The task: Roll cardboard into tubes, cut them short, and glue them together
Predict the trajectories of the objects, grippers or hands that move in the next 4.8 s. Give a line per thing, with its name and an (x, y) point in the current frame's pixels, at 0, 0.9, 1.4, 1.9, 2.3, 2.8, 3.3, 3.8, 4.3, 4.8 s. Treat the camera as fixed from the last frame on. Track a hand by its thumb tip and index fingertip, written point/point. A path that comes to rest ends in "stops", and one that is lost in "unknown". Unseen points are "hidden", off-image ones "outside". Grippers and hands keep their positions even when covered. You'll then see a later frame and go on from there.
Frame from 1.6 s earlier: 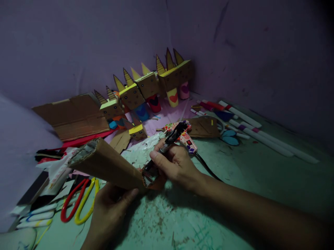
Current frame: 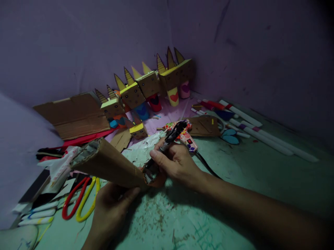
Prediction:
black marker pen: (165, 146) (164, 147) (165, 146) (192, 113) hidden hidden hidden hidden hidden hidden
long brown cardboard tube: (109, 166) (109, 166) (109, 167) (63, 172) (40, 199) hidden outside outside (40, 218) (61, 206)
short orange tube: (155, 178) (155, 178) (155, 178) (155, 178) (155, 178) (155, 178) (155, 178) (166, 169) (156, 174) (149, 168)
left hand: (139, 185)/(137, 177) (140, 187)/(136, 179) (142, 187)/(137, 182) (105, 178)/(104, 171) (105, 185)/(111, 175) (77, 209)/(96, 182) (81, 201)/(101, 173) (84, 183)/(99, 176) (93, 175)/(100, 173) (98, 173)/(107, 168)
right hand: (151, 152)/(156, 159) (151, 153)/(156, 160) (151, 153)/(155, 159) (184, 123)/(196, 132) (231, 124)/(243, 125) (79, 230)/(103, 177) (105, 221)/(111, 190) (154, 166)/(158, 139) (138, 174)/(143, 174) (142, 163)/(141, 162)

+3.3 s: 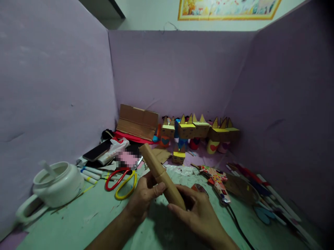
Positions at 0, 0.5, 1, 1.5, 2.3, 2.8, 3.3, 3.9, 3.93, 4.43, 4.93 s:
long brown cardboard tube: (162, 178) (156, 176) (155, 176) (156, 176) (180, 182) (171, 201) (171, 203) (176, 198) (179, 196) (183, 207) (180, 212)
short orange tube: (199, 190) (204, 199) (194, 198) (184, 190) (175, 184) stops
left hand: (166, 182)/(165, 171) (157, 171)/(158, 172) (152, 168)/(155, 170) (152, 169)/(158, 169) (158, 173)/(168, 189) (173, 190)/(170, 188) (173, 190)/(171, 192) (174, 199)/(168, 173) (173, 199)/(165, 170) (174, 209)/(175, 193) (172, 220)/(181, 191)
right hand: (167, 205)/(165, 187) (205, 191)/(208, 173) (190, 188)/(186, 191) (187, 182)/(182, 181) (175, 199)/(171, 175) (176, 207)/(166, 204) (170, 192)/(166, 207) (176, 195)/(168, 197) (177, 197)/(170, 193) (191, 223)/(183, 195) (183, 233)/(176, 196)

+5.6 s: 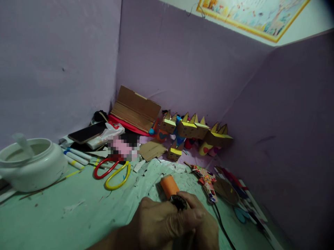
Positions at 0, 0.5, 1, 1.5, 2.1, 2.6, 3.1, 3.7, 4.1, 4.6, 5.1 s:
long brown cardboard tube: (181, 215) (188, 203) (190, 193) (186, 192) (184, 193) (189, 191) (189, 193) (194, 200) (221, 242) (193, 209) (179, 210)
left hand: (190, 211)/(198, 249) (165, 181)/(160, 166) (167, 181)/(159, 174) (159, 176)/(155, 174) (157, 177)/(156, 172) (168, 177)/(159, 178) (169, 175)/(156, 174) (167, 185)/(160, 182) (176, 197)/(169, 194) (172, 184)/(166, 170) (174, 187)/(167, 176)
right hand: (186, 225)/(175, 197) (196, 213)/(195, 183) (210, 204)/(212, 188) (206, 209)/(214, 189) (217, 207)/(219, 200) (218, 193)/(214, 192) (231, 194)/(219, 191) (230, 211)/(221, 226) (265, 221)/(239, 215) outside/(184, 223) (181, 231)/(171, 221)

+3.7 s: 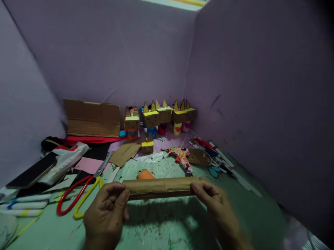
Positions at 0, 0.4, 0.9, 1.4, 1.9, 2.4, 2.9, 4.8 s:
long brown cardboard tube: (159, 187) (179, 217) (162, 196) (146, 205) (148, 218) (173, 190) (171, 179) (176, 167)
red and yellow scissors: (86, 190) (86, 190) (86, 190) (86, 190) (86, 190) (94, 185) hidden hidden
left hand: (128, 189)/(122, 188) (134, 197)/(129, 197) (129, 186)/(125, 174) (135, 187)/(133, 177) (140, 187)/(135, 182) (86, 201)/(92, 186) unknown
right hand: (190, 181)/(190, 197) (215, 176)/(203, 178) (161, 238)/(157, 213) (144, 227)/(144, 219) (149, 227)/(144, 235) (168, 173)/(162, 182) (167, 168)/(161, 173) (176, 157)/(169, 166)

